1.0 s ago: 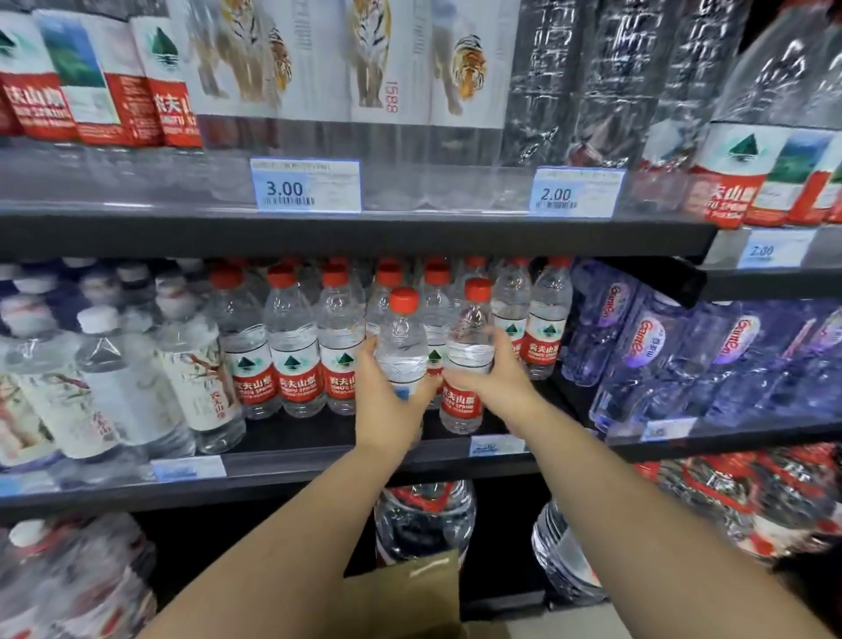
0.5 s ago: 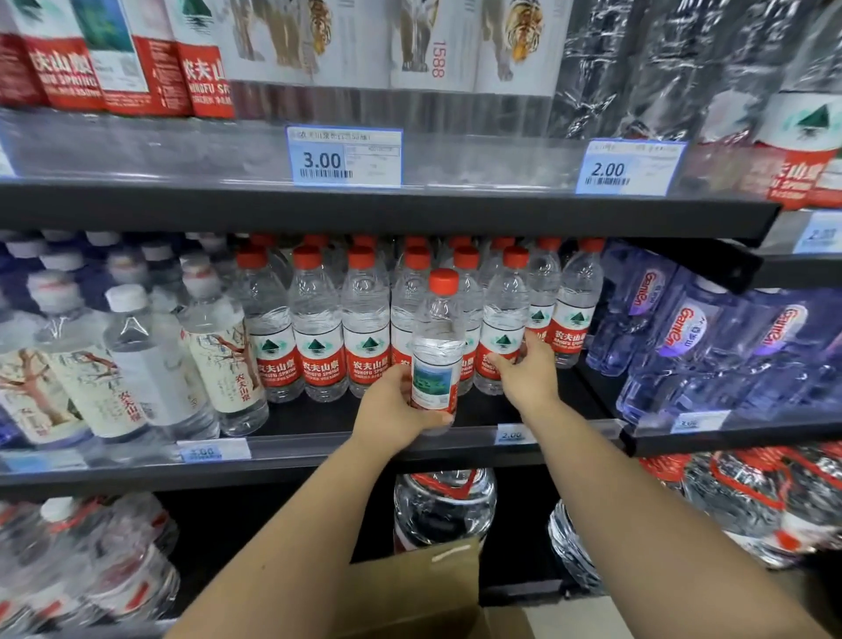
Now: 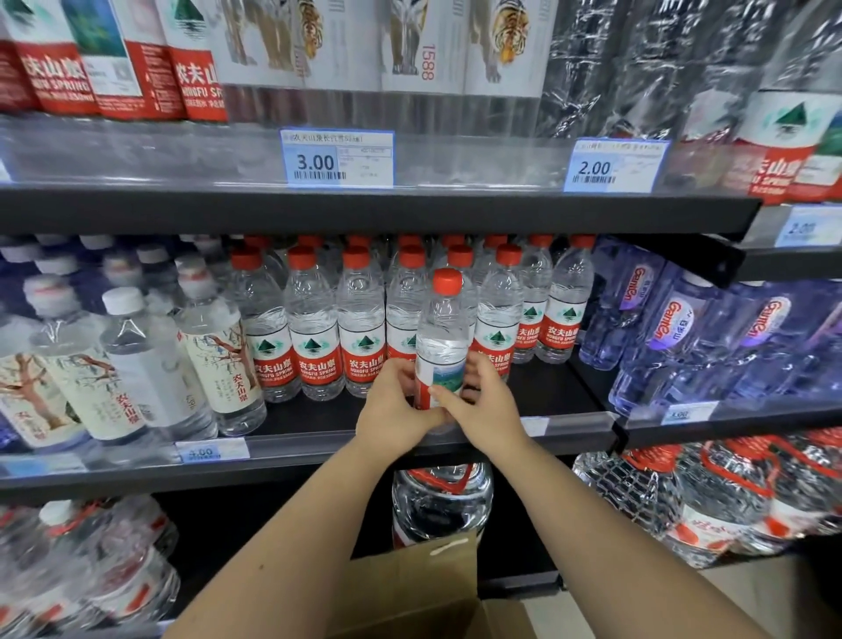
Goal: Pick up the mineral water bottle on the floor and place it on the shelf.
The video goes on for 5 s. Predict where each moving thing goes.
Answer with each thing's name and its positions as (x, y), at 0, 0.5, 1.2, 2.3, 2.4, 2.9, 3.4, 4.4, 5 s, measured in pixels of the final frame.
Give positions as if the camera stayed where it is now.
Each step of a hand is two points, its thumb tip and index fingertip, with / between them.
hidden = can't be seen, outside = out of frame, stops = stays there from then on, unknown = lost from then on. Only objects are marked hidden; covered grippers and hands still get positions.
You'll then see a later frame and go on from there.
small red-capped water bottle: (442, 348) (462, 355) (484, 350) (540, 317) stops
left hand: (452, 417)/(421, 371) (435, 418)/(425, 382) (447, 416)/(444, 390) (435, 382)/(432, 356) (403, 387)/(398, 355) outside unknown
right hand: (429, 393)/(451, 356) (431, 401)/(461, 352) (457, 397)/(485, 347) (468, 389)/(474, 361) (430, 417)/(434, 385) outside unknown

